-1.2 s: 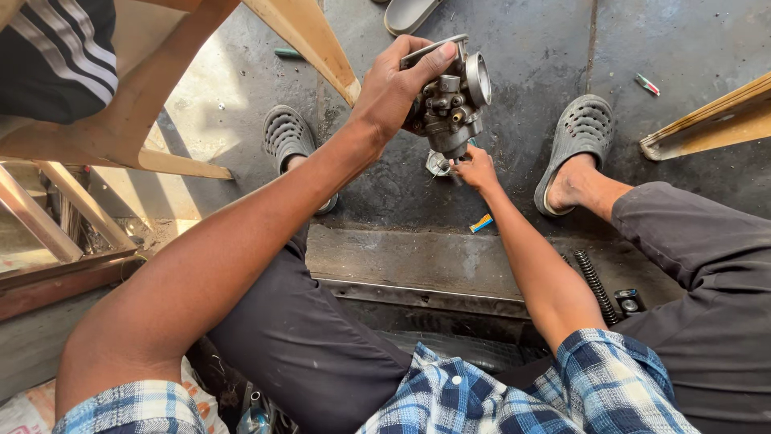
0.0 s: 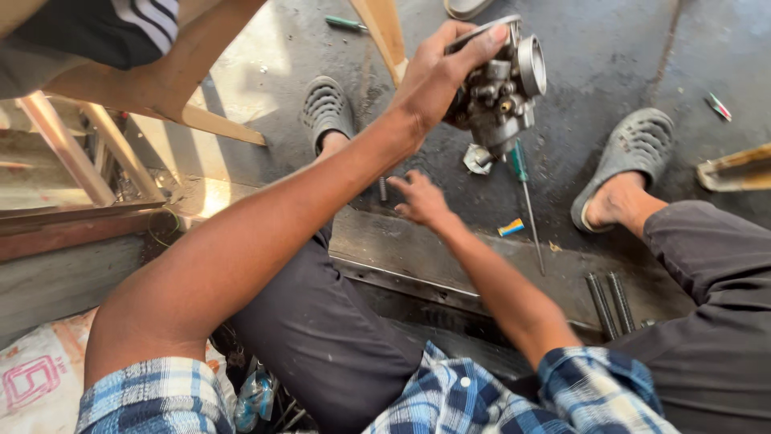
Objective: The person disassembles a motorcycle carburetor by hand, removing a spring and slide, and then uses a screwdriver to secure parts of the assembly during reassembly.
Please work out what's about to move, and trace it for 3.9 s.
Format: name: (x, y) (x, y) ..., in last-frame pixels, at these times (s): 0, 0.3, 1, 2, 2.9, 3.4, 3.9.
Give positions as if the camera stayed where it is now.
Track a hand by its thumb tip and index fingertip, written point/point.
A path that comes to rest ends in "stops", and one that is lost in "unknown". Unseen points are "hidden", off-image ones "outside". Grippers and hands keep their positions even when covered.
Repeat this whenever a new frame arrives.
metal motorcycle carburetor: (496, 87) (479, 96) (494, 92) (470, 90) (550, 46) (540, 77) (541, 66)
long green-handled screwdriver: (528, 203) (528, 203) (528, 203) (567, 110) (734, 170) (662, 117) (677, 108)
thin metal coil spring: (383, 189) (399, 176) (467, 170) (464, 214) stops
left hand: (497, 34)/(490, 40) (477, 48)/(472, 52) (502, 49)/(489, 45) (456, 37)/(478, 55) (522, 60)/outside (531, 150)/outside (541, 129)/outside
right hand: (401, 208)/(394, 179) (398, 206)/(397, 189) (472, 188)/(486, 182) (541, 106)/(543, 113) outside (561, 16)/(558, 26) outside/(565, 4)

